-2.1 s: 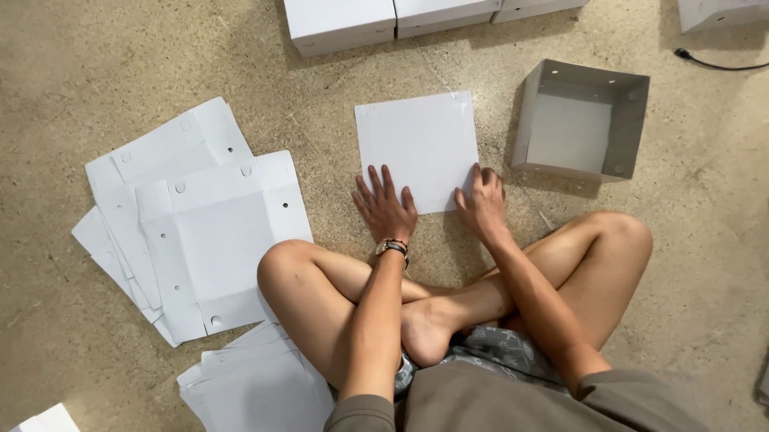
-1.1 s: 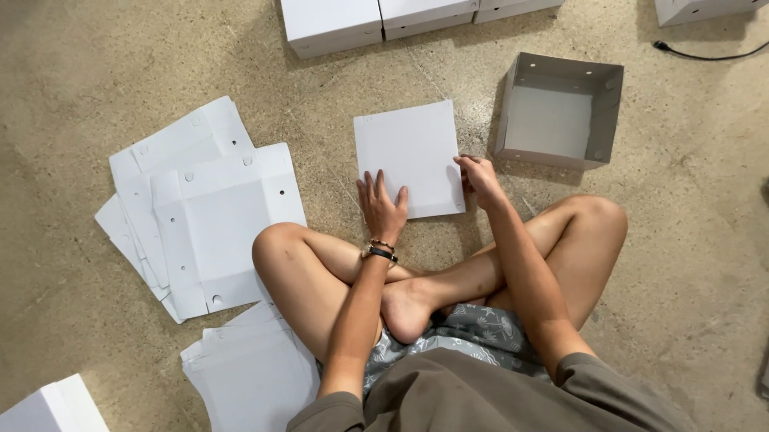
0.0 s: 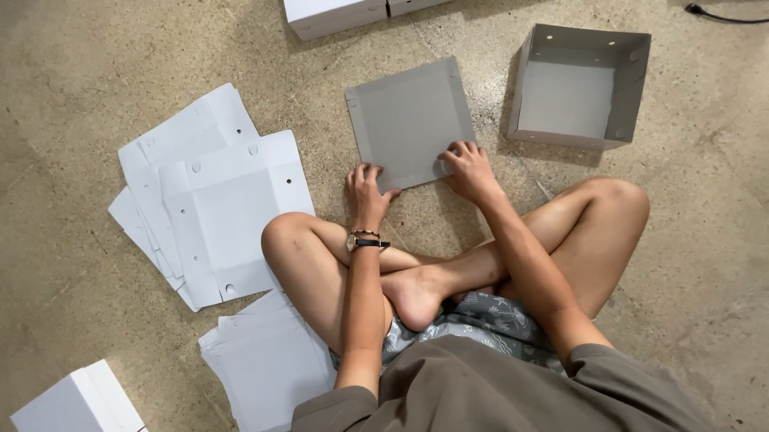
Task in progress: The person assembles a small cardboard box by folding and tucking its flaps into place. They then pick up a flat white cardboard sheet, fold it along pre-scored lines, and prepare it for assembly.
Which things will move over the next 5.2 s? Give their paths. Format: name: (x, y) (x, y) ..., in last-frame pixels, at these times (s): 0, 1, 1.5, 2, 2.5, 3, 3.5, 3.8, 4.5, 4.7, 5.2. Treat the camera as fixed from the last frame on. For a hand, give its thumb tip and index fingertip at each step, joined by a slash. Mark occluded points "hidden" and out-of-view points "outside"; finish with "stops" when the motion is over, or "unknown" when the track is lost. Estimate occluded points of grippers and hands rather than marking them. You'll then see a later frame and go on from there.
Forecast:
flat white and gray cardboard lid sheet: (412, 124) (412, 114) (407, 106) (400, 105) (400, 103) (401, 101) (401, 101) (397, 99) (404, 100) (400, 100) (396, 102)
left hand: (399, 193)/(380, 172) (384, 167)/(365, 156) (419, 175)/(404, 148) (418, 176)/(398, 145) (404, 165)/(369, 144) (390, 165)/(373, 146) (388, 165)/(371, 148) (388, 164)/(369, 145) (407, 160)/(395, 143) (405, 164)/(389, 144) (399, 165)/(384, 144)
right hand: (446, 181)/(442, 159) (447, 157)/(473, 135) (431, 152)/(449, 127) (426, 155)/(437, 130) (430, 154)/(442, 129) (433, 151)/(444, 126) (388, 175)/(390, 148) (435, 147)/(449, 120) (442, 146)/(454, 121) (441, 147)/(453, 120) (417, 159)/(430, 134)

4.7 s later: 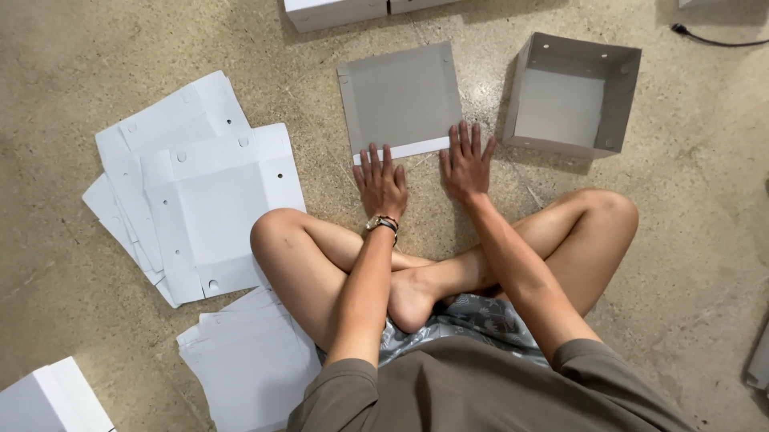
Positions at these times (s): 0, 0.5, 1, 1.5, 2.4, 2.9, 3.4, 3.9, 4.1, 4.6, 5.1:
left hand: (401, 166)/(387, 145) (395, 167)/(382, 145) (412, 170)/(402, 147) (385, 165)/(368, 146) (377, 167)/(357, 148) (444, 172)/(443, 147) (383, 165)/(369, 146) (375, 169)/(360, 150) (373, 169)/(358, 149) (382, 170)/(365, 149) (431, 167)/(423, 141)
right hand: (438, 151)/(451, 125) (413, 162)/(427, 138) (435, 156)/(448, 134) (439, 154)/(453, 132) (436, 153)/(449, 129) (445, 150)/(458, 127) (447, 150)/(459, 128) (383, 178)/(383, 153) (412, 162)/(422, 136) (447, 150)/(457, 128) (453, 147)/(463, 126)

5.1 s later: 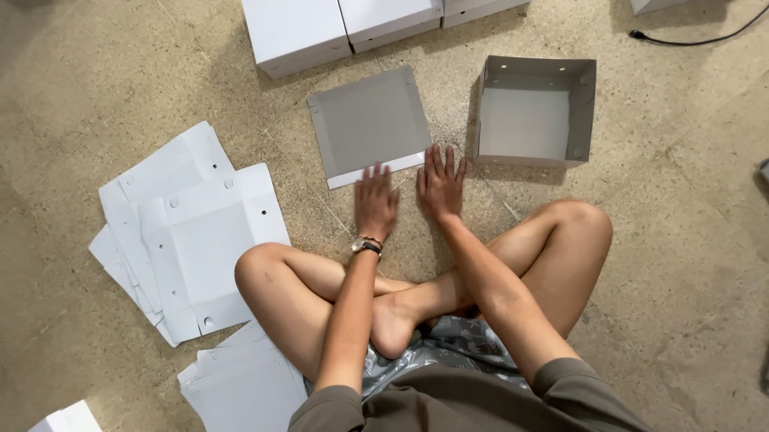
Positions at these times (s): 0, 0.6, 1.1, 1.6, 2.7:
flat white and gray cardboard lid sheet: (370, 127) (355, 132) (344, 163) (344, 168) (362, 160)
left hand: (399, 190)/(390, 167) (335, 199)/(314, 185) (319, 208)/(294, 196) (320, 207)/(297, 195) (331, 204)/(313, 193)
right hand: (417, 169)/(425, 149) (394, 177)/(407, 151) (379, 190)/(379, 193) (391, 200)/(379, 181) (384, 221)/(388, 198)

